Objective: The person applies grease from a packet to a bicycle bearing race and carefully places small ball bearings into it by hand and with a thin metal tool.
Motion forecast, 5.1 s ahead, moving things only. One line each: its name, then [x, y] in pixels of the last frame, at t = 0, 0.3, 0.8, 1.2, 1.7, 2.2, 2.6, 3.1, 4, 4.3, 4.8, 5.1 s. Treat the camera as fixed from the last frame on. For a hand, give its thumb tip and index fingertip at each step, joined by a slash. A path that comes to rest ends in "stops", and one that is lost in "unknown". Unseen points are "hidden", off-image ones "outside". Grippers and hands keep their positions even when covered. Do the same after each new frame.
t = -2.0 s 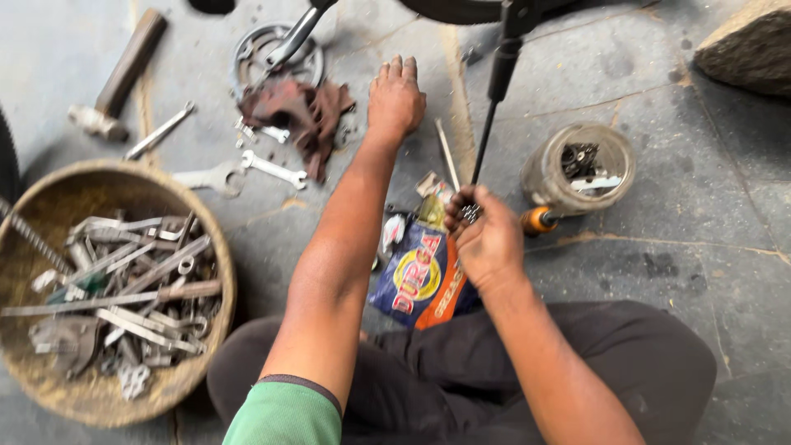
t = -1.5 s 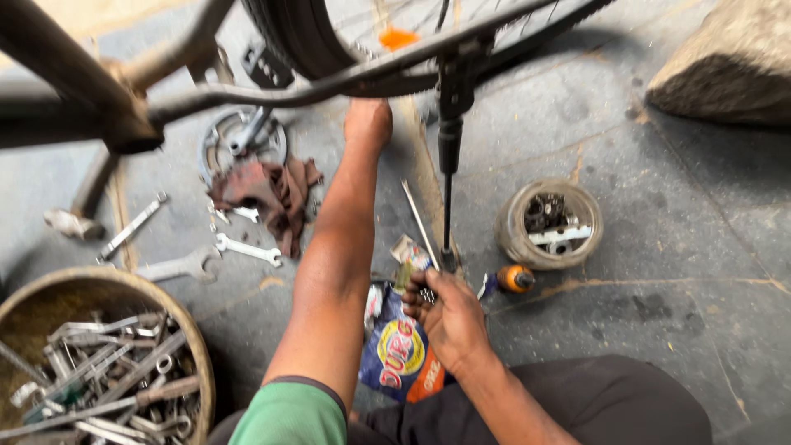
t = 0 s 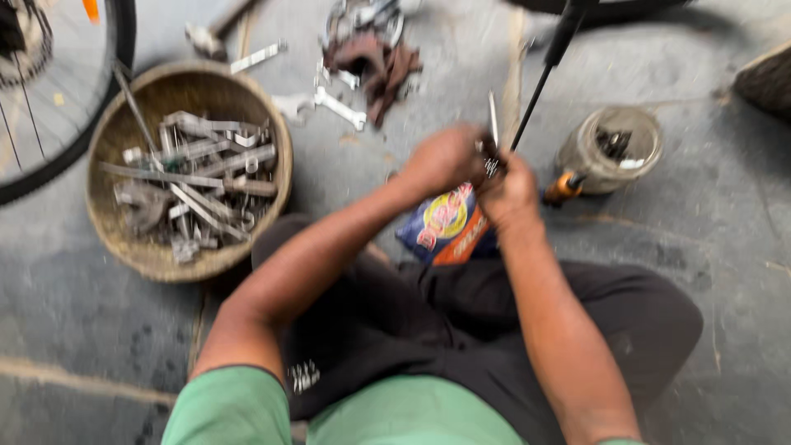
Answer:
dark metal bearing cup: hidden [387, 177] [396, 166] [404, 154] [416, 137] [431, 143] [441, 153] [446, 153] [453, 154] [446, 157] [437, 162] [427, 160]
handful of small steel ball bearings: [491, 166] [494, 166] [494, 158] [485, 161] [466, 159] [459, 156] hidden hidden hidden hidden hidden hidden
left hand: [481, 169]/[480, 148] [378, 147]/[376, 135] [394, 171]/[395, 161] [395, 167]/[395, 159] [417, 140]/[418, 135] [423, 137]/[434, 141] [444, 151]/[439, 153] [447, 148]/[446, 155] [445, 149]/[446, 153] [450, 153]/[446, 167] [433, 147]/[433, 157] [423, 146]/[428, 151]
right hand: [504, 152]/[491, 149] [505, 147]/[493, 141] [501, 153]/[495, 136] [491, 157]/[484, 143] [472, 159]/[468, 142] [466, 156]/[462, 146] [461, 160]/[460, 152] [459, 156]/[461, 149] [465, 156]/[464, 148] [457, 175]/[453, 160] [466, 166]/[463, 161] [461, 164]/[455, 162]

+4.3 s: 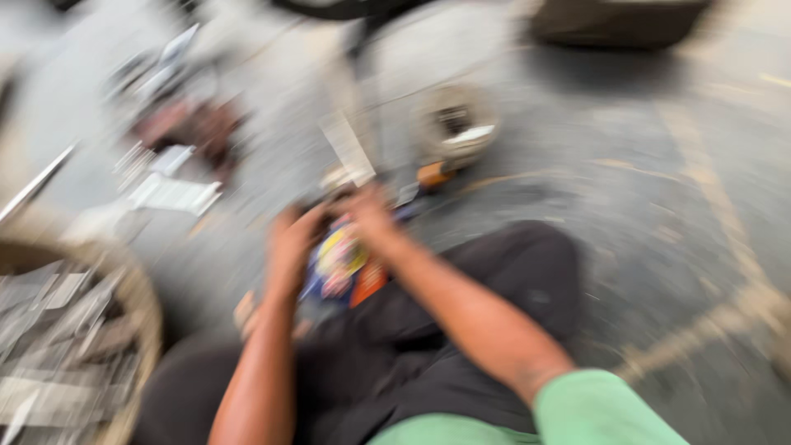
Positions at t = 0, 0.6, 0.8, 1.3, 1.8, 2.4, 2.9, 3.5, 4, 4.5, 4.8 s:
dark metal bearing cup: [321, 208] [318, 210] [308, 214] [309, 213] [297, 206] [312, 213] [344, 202] [340, 203] [341, 204] [337, 207] [334, 211]
left hand: [320, 206]/[326, 218] [307, 198]/[313, 206] [297, 202]/[305, 203] [290, 201]/[300, 211] [280, 202]/[289, 201] [294, 218]/[300, 213] [331, 206]/[334, 204] [327, 204]/[326, 206] [333, 206]/[337, 206] [330, 211]/[334, 207] [320, 198]/[329, 207]
right hand: [341, 216]/[330, 203] [345, 204]/[340, 200] [340, 205]/[333, 205] [344, 210]/[331, 205] [346, 208]/[337, 203] [351, 216]/[340, 209] [363, 206]/[357, 196] [353, 201]/[346, 195] [350, 201]/[349, 196] [362, 206]/[347, 199] [360, 204]/[345, 199]

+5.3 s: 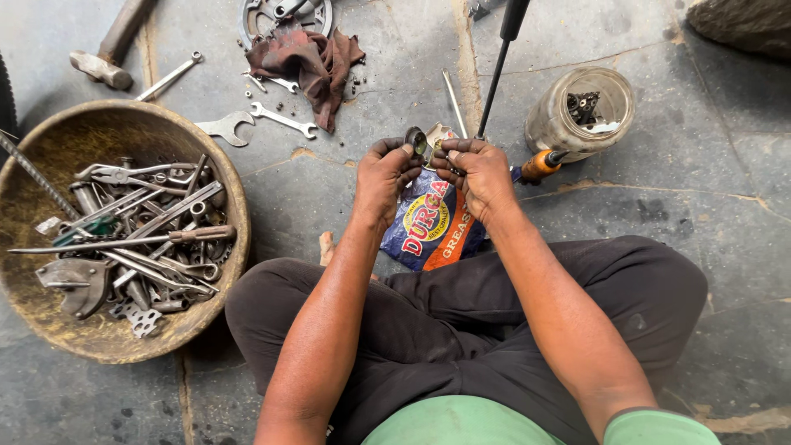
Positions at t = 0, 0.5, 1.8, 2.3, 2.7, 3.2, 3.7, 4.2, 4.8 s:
dark metal bearing cup: [417, 140] [426, 147] [435, 152] [429, 142] [421, 144] [424, 151] [427, 152] [422, 144] [421, 142]
left hand: [406, 144]/[408, 143] [421, 155]/[421, 151] [429, 161]/[432, 157] [413, 146]/[419, 144] [409, 148]/[413, 145] [412, 150]/[418, 151] [412, 150]/[419, 150] [403, 147]/[416, 148] [401, 144]/[411, 143]
right hand: [453, 155]/[445, 145] [454, 161]/[446, 148] [445, 155]/[447, 149] [464, 151]/[461, 137] [446, 154]/[444, 144] [434, 152]/[438, 136] [445, 150]/[438, 139] [440, 157]/[427, 150] [437, 160]/[424, 144]

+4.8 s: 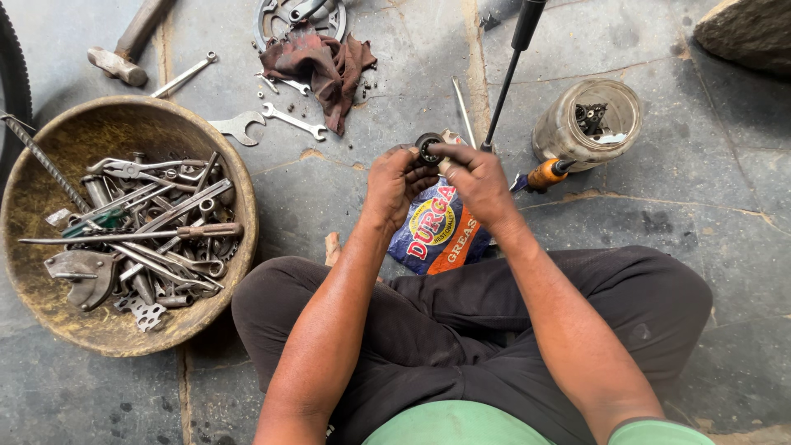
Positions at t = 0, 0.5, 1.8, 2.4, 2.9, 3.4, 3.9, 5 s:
dark metal bearing cup: [430, 148] [432, 148] [434, 152] [445, 164] [404, 153] [368, 153] hidden [393, 165]
left hand: [410, 150]/[420, 149] [413, 151]/[422, 152] [417, 151]/[426, 152] [431, 156]/[435, 161] [395, 152]/[403, 149] [369, 143]/[371, 145] unknown
right hand: [446, 166]/[434, 150] [455, 155]/[447, 134] [460, 149]/[447, 148] [442, 174]/[442, 160] [441, 166]/[437, 155] [463, 150]/[457, 155] [457, 150]/[455, 149] [519, 130]/[500, 135]

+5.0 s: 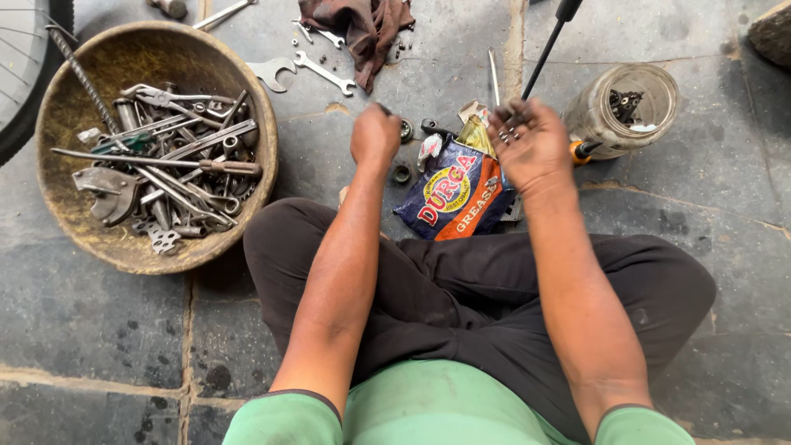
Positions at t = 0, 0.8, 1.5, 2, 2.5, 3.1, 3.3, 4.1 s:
dark metal bearing cup: [402, 173] [438, 151] [483, 123] [491, 130] [506, 131] [501, 142] [500, 147] [481, 123]
handful of small steel ball bearings: [509, 133] [600, 140] [541, 131] [511, 143] [517, 139] [511, 144] [507, 149] hidden
left hand: [393, 123]/[385, 121] [423, 152]/[408, 138] [474, 118]/[476, 125] [511, 147]/[488, 138] [512, 136]/[501, 136] [503, 128]/[493, 145] [505, 129]/[499, 143] [472, 105]/[472, 122]
right hand: [533, 96]/[514, 100] [627, 103]/[631, 76] [622, 95]/[552, 68] [576, 106]/[506, 89] [575, 106]/[512, 95] [577, 97]/[499, 96] [568, 98]/[487, 101] [492, 120]/[492, 115]

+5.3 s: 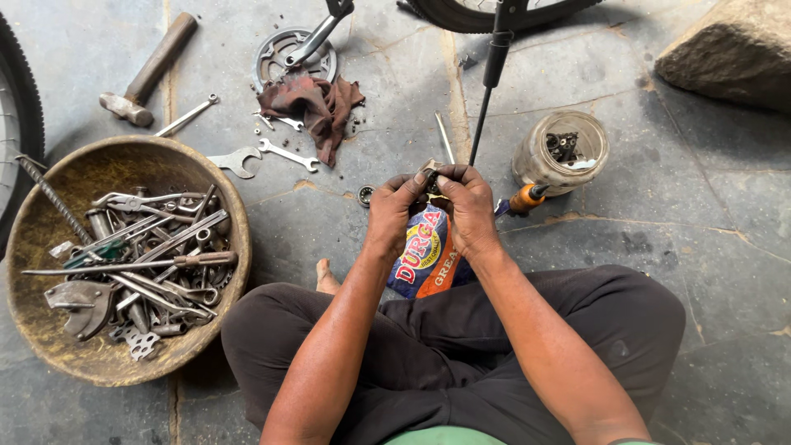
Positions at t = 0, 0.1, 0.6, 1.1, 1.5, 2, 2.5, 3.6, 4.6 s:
dark metal bearing cup: [431, 183] [431, 183] [431, 171] [314, 134] [329, 150] [358, 176] hidden hidden hidden
small plastic packet of ball bearings: [382, 213] [382, 213] [382, 213] [382, 213] [380, 218] [390, 199] [410, 179] [422, 195] [415, 208]
left hand: [422, 176]/[427, 180] [423, 177]/[428, 181] [412, 169]/[423, 173] [294, 144]/[309, 134] [310, 151]/[317, 134] [353, 157]/[359, 151] [429, 182]/[435, 182] [431, 198]/[419, 192] [395, 155]/[394, 163]
right hand: [443, 182]/[444, 173] [441, 181]/[443, 172] [440, 187]/[431, 151] [490, 158]/[487, 146] [409, 224]/[399, 196] [422, 186]/[422, 187] [463, 165]/[454, 170] [454, 192]/[442, 181] [434, 195]/[433, 191]

